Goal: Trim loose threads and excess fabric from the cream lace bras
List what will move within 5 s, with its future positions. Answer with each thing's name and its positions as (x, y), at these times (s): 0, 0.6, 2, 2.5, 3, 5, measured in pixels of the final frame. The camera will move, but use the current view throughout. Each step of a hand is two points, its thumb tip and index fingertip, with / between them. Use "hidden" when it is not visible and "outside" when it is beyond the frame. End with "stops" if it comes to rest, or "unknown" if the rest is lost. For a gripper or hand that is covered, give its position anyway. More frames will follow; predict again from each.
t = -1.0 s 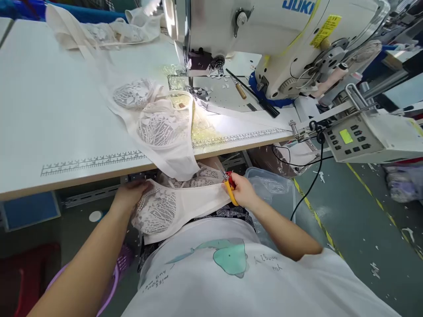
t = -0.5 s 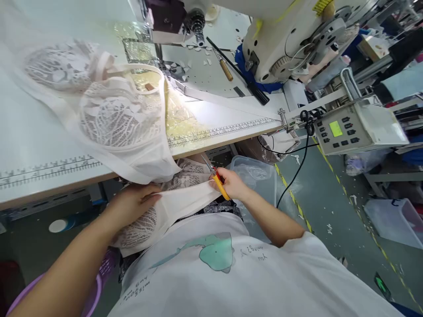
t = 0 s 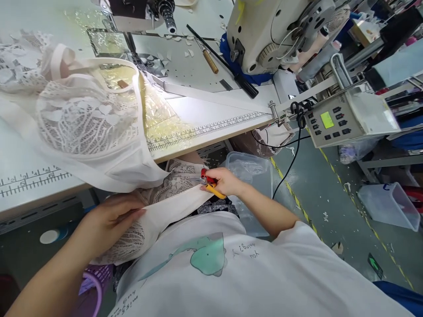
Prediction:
red and orange handled scissors: (210, 182) (209, 193) (212, 201) (222, 212) (274, 163) (135, 238)
cream lace bra: (151, 218) (178, 204) (176, 209) (144, 236) (137, 238) (183, 193)
cream lace bra: (69, 110) (69, 110) (69, 110) (69, 110) (69, 110) (80, 271)
left hand: (144, 212)/(146, 212) (180, 217)/(181, 202) (190, 209)/(194, 209) (125, 252)/(123, 227) (114, 274)/(120, 244) unknown
right hand: (200, 191)/(210, 186) (201, 208)/(217, 200) (208, 209)/(208, 201) (189, 238)/(200, 219) (258, 165)/(260, 160) (154, 235)/(142, 240)

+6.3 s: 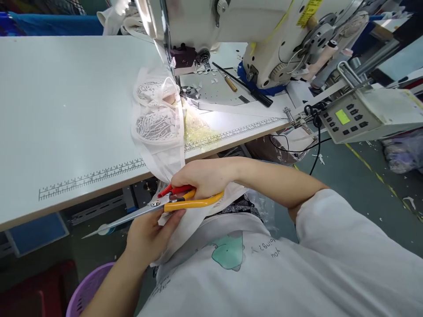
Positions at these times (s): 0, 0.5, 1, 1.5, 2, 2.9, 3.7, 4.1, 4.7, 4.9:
red and orange handled scissors: (165, 203) (161, 188) (156, 192) (159, 196) (224, 219) (224, 193) (265, 177) (246, 177) (220, 198) (223, 195)
cream lace bra: (185, 225) (192, 218) (191, 219) (195, 223) (184, 233) (194, 225) (183, 218) (196, 204) (194, 215) (189, 216)
left hand: (182, 212)/(182, 207) (182, 213)/(174, 213) (184, 215)/(173, 211) (187, 208)/(182, 207) (181, 211)/(180, 211) (190, 216)/(189, 212) (170, 221)/(171, 226) (190, 214)/(189, 222) (187, 224)/(184, 229) (162, 232)/(168, 230)
right hand: (188, 201)/(190, 193) (189, 191)/(191, 182) (181, 195)/(187, 184) (183, 198)/(188, 186) (228, 251)/(236, 220) (213, 221)/(225, 202) (242, 184)/(249, 182) (233, 187)/(230, 177) (204, 217)/(215, 203) (207, 215)/(220, 202)

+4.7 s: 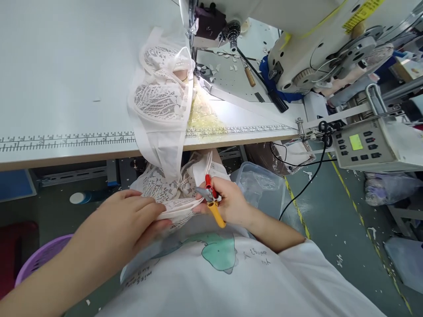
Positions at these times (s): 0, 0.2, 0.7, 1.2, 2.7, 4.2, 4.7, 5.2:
red and orange handled scissors: (211, 197) (216, 195) (214, 196) (196, 190) (209, 166) (215, 200) (188, 259) (245, 166)
cream lace bra: (178, 210) (172, 210) (168, 214) (166, 210) (183, 200) (176, 203) (114, 255) (172, 197)
left hand: (168, 218)/(164, 221) (137, 222)/(146, 220) (144, 213)/(148, 222) (155, 193)/(161, 166) (185, 186)/(171, 203) (170, 193)/(170, 201) unknown
right hand: (190, 214)/(205, 201) (194, 213)/(210, 201) (194, 211)/(213, 201) (179, 204)/(188, 192) (198, 204)/(205, 177) (198, 215)/(203, 197) (177, 274)/(181, 255) (235, 171)/(245, 170)

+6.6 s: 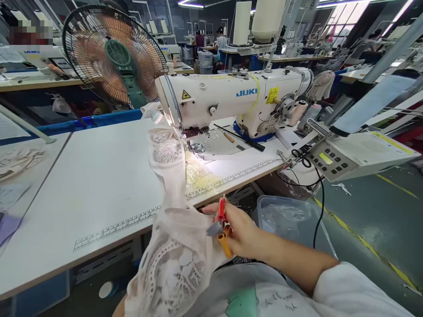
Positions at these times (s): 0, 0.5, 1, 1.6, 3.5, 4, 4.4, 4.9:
red and orange handled scissors: (221, 228) outside (209, 235) (198, 232) hidden hidden (213, 227) (202, 233)
cream lace bra: (173, 269) (182, 274) outside (206, 256) hidden hidden (182, 269) (204, 261)
cream lace bra: hidden hidden hidden hidden (372, 180) (267, 204) (222, 198) (125, 185)
right hand: (223, 238)/(218, 229) (198, 307)/(197, 300) (219, 242)/(221, 235) (210, 238)/(215, 229) unknown

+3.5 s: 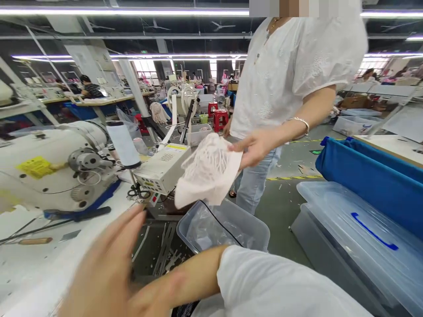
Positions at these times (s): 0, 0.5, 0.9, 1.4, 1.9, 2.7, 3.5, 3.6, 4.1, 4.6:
cream lace bra: (208, 169) (142, 286) outside hidden hidden hidden hidden hidden hidden hidden

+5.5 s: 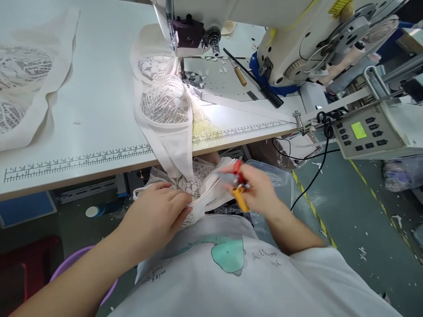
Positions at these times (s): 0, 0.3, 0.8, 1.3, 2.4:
red and orange handled scissors: (238, 186) (206, 199) (223, 203) (250, 180) (232, 195)
cream lace bra: (195, 204) (188, 213) (182, 213) (218, 205) (196, 209)
left hand: (189, 205)/(188, 211) (176, 207)/(185, 210) (159, 203)/(163, 190) (214, 194)/(221, 165) (205, 184)/(200, 198)
right hand: (226, 189)/(228, 183) (207, 211)/(209, 202) (217, 216)/(222, 207) (228, 196)/(235, 187) (231, 224)/(239, 201)

